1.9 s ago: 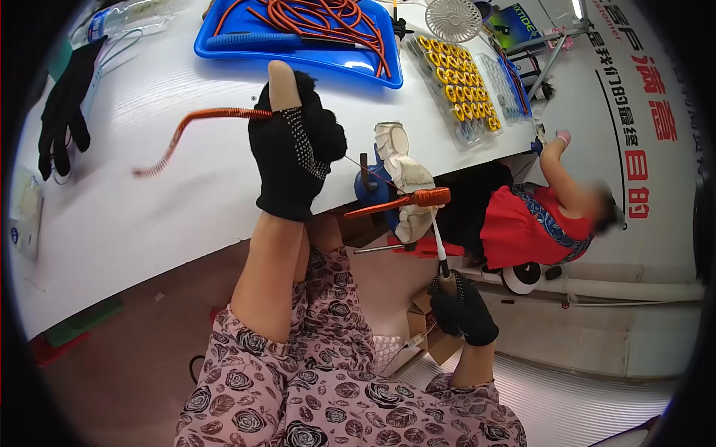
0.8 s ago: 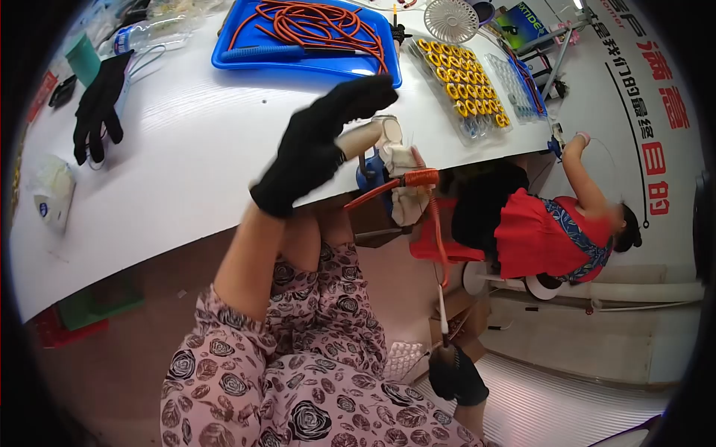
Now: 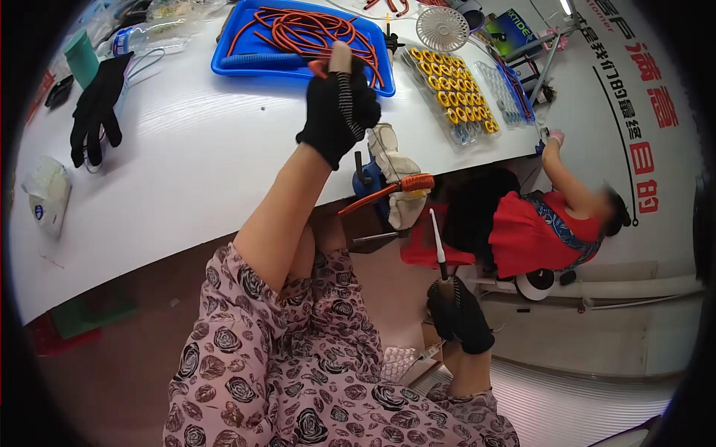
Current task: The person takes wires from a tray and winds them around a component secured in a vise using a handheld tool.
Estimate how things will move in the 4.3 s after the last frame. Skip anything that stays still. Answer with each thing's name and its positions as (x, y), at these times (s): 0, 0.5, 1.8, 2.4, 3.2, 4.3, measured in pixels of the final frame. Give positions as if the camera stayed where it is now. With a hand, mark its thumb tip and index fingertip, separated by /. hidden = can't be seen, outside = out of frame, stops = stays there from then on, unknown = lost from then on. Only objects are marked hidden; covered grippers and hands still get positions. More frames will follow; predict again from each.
white hook tool with brown handle: (442, 264) (435, 234) (439, 248) (432, 238) stops
orange cord with thin wire: (320, 69) (375, 68) (361, 63) (254, 107) (363, 57) (346, 59)
left hand: (331, 51)/(361, 65) (414, 71)/(419, 82) (384, 58)/(400, 74) (299, 86)/(326, 86) (389, 44)/(402, 62) (371, 48)/(383, 63)
right hand: (433, 296)/(434, 294) (428, 267)/(429, 255) (434, 279)/(436, 276) (425, 272)/(427, 265) stops

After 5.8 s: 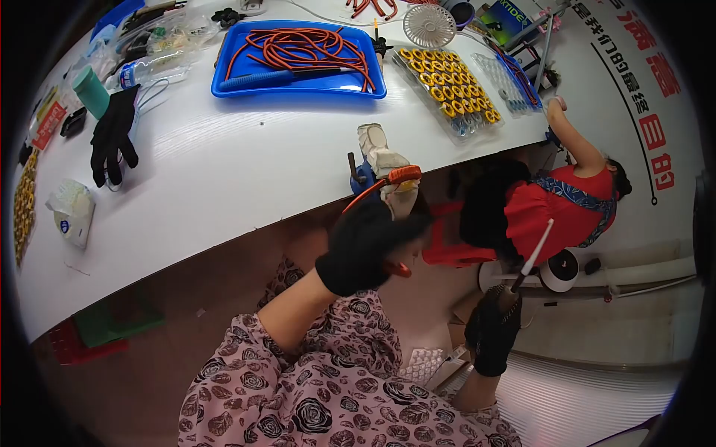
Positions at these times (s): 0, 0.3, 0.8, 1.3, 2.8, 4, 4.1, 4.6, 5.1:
white hook tool with brown handle: (521, 277) (445, 246) (425, 221) (442, 333) (422, 253) (449, 337) (460, 325) (424, 232) (409, 231)
orange cord with thin wire: (397, 268) (321, 84) (334, 81) (440, 246) (357, 128) (441, 287) (485, 306) (397, 117) (389, 89)
left hand: (401, 246)/(412, 208) (346, 76)/(364, 72) (393, 83)/(402, 86) (403, 236)/(421, 221) (369, 101)/(379, 91) (408, 248)/(432, 236) (405, 249)/(434, 234) (360, 91)/(366, 83) (402, 115)/(397, 112)
right hand: (497, 298)/(491, 294) (442, 272)/(444, 272) (423, 257)/(424, 244) (444, 349)/(438, 358) (427, 277)/(426, 273) (451, 357)/(448, 357) (461, 344)/(456, 339) (424, 261)/(426, 262) (406, 272)/(404, 259)

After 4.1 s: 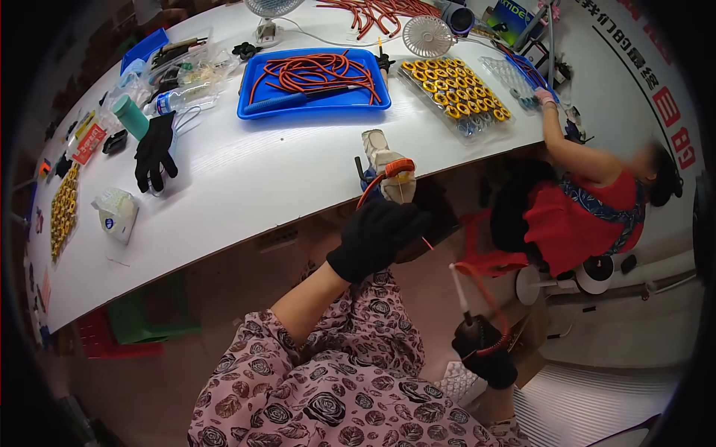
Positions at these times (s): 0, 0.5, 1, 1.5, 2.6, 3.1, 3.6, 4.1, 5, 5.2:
white hook tool with brown handle: (467, 315) (422, 221) (412, 223) (474, 312) (414, 223) (508, 274) (414, 200) (426, 321) (425, 292) (414, 293)
orange cord with thin wire: (483, 288) (388, 120) (377, 97) (461, 252) (370, 95) (422, 279) (357, 97) (395, 209) (396, 254) (387, 264)
left hand: (401, 235)/(424, 218) (352, 102)/(358, 95) (389, 117)/(388, 116) (405, 230)/(426, 219) (391, 114)/(386, 108) (392, 236)/(419, 223) (377, 108)/(380, 104) (384, 198)/(383, 158) (399, 264)/(398, 251) (399, 273)/(392, 260)
right hand: (467, 334)/(464, 330) (423, 248)/(426, 250) (409, 260)/(409, 250) (465, 332)/(462, 329) (411, 256)/(412, 257) (455, 309)/(464, 306) (412, 230)/(413, 232) (425, 345)/(424, 338) (417, 317)/(423, 309) (410, 319)/(419, 304)

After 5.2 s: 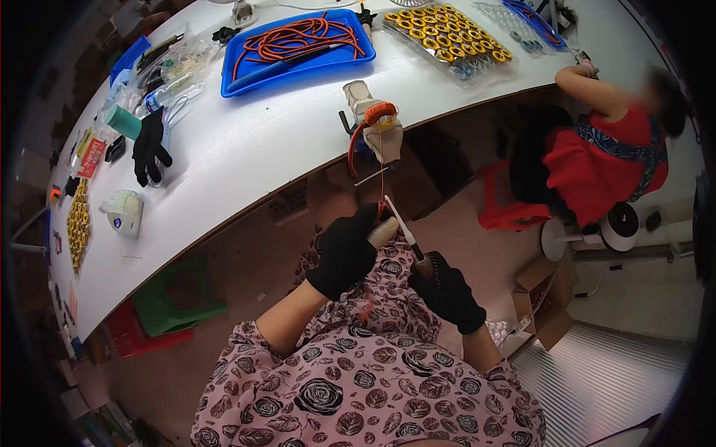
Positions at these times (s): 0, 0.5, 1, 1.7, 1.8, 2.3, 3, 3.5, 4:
white hook tool with brown handle: (415, 249) (434, 267) (438, 274) (459, 209) (437, 196) (410, 156) (496, 299) (427, 186) (403, 165)
orange cord with thin wire: (378, 218) (397, 229) (409, 252) (212, 104) (255, 11) (301, 64) (409, 206) (293, 45) (334, 48)
left hand: (391, 227)/(383, 213) (409, 249)/(398, 244) (388, 236)/(388, 217) (322, 81)/(317, 67) (330, 62)/(327, 51) (360, 67)/(360, 61) (391, 194)/(415, 177) (320, 41)/(320, 27) (357, 63)/(362, 60)
right hand: (411, 277)/(423, 261) (427, 298)/(439, 278) (435, 308)/(445, 281) (451, 236)/(455, 230) (435, 226)/(440, 220) (413, 188)/(416, 190) (494, 316)/(488, 323) (428, 217)/(433, 217) (404, 211)/(407, 198)

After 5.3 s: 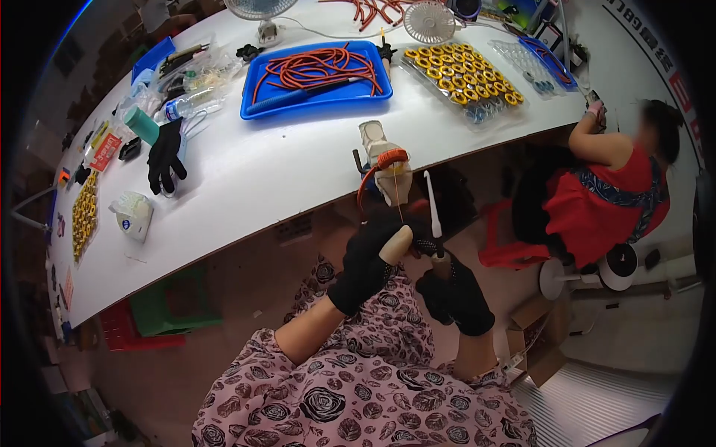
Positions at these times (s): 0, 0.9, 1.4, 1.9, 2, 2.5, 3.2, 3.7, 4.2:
white hook tool with brown handle: (439, 241) (445, 289) (495, 320) (479, 265) (464, 256) (407, 186) (473, 310) (421, 216) (423, 255)
orange cord with thin wire: (416, 253) (407, 256) (412, 285) (219, 162) (237, 107) (328, 85) (486, 266) (349, 74) (368, 137)
left hand: (409, 234)/(415, 228) (392, 256)/(398, 235) (414, 232)/(443, 218) (279, 94)/(285, 70) (286, 55)/(291, 46) (353, 83)/(367, 83) (408, 231)/(443, 213) (365, 82)/(370, 77) (375, 137)/(369, 113)
right hand: (418, 281)/(418, 254) (447, 322)/(457, 309) (465, 347)/(473, 336) (461, 295)/(466, 285) (453, 288)/(458, 277) (414, 219)/(411, 222) (460, 335)/(464, 324) (423, 248)/(422, 249) (422, 290)/(419, 285)

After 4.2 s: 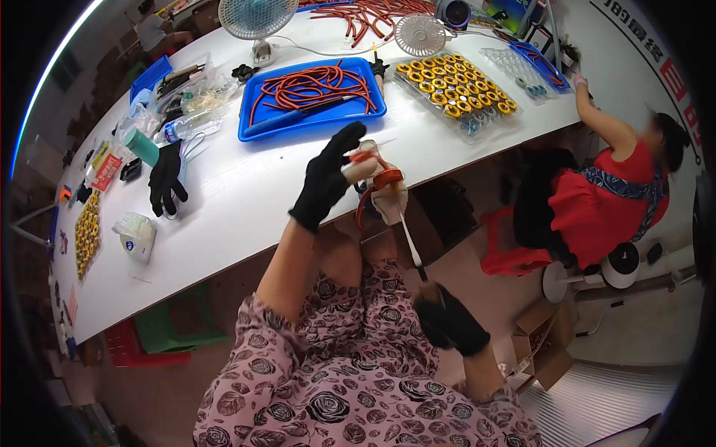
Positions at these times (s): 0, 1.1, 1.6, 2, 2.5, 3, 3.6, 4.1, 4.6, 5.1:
white hook tool with brown handle: (421, 270) (403, 209) (445, 320) (456, 253) (404, 213) (432, 301) (480, 262) (405, 213) (453, 339) (415, 248)
orange cord with thin wire: (362, 158) (332, 119) (462, 259) (327, 88) (343, 118) (376, 147) (438, 208) (378, 108) (483, 308) (387, 88)
left hand: (369, 158)/(362, 134) (369, 124)/(369, 121) (399, 250)/(425, 231) (376, 107)/(370, 94) (366, 131)/(368, 126) (382, 219)/(383, 198) (390, 131)/(403, 111) (373, 117)/(370, 117) (400, 243)/(427, 229) (377, 96)/(372, 88)
right hand: (421, 305)/(418, 300) (410, 248)/(408, 249) (446, 350)/(441, 346) (446, 284)/(455, 271) (404, 249)/(404, 250) (441, 338)/(434, 334) (470, 287)/(465, 282) (408, 246)/(404, 248) (456, 364)/(455, 367) (417, 284)/(413, 278)

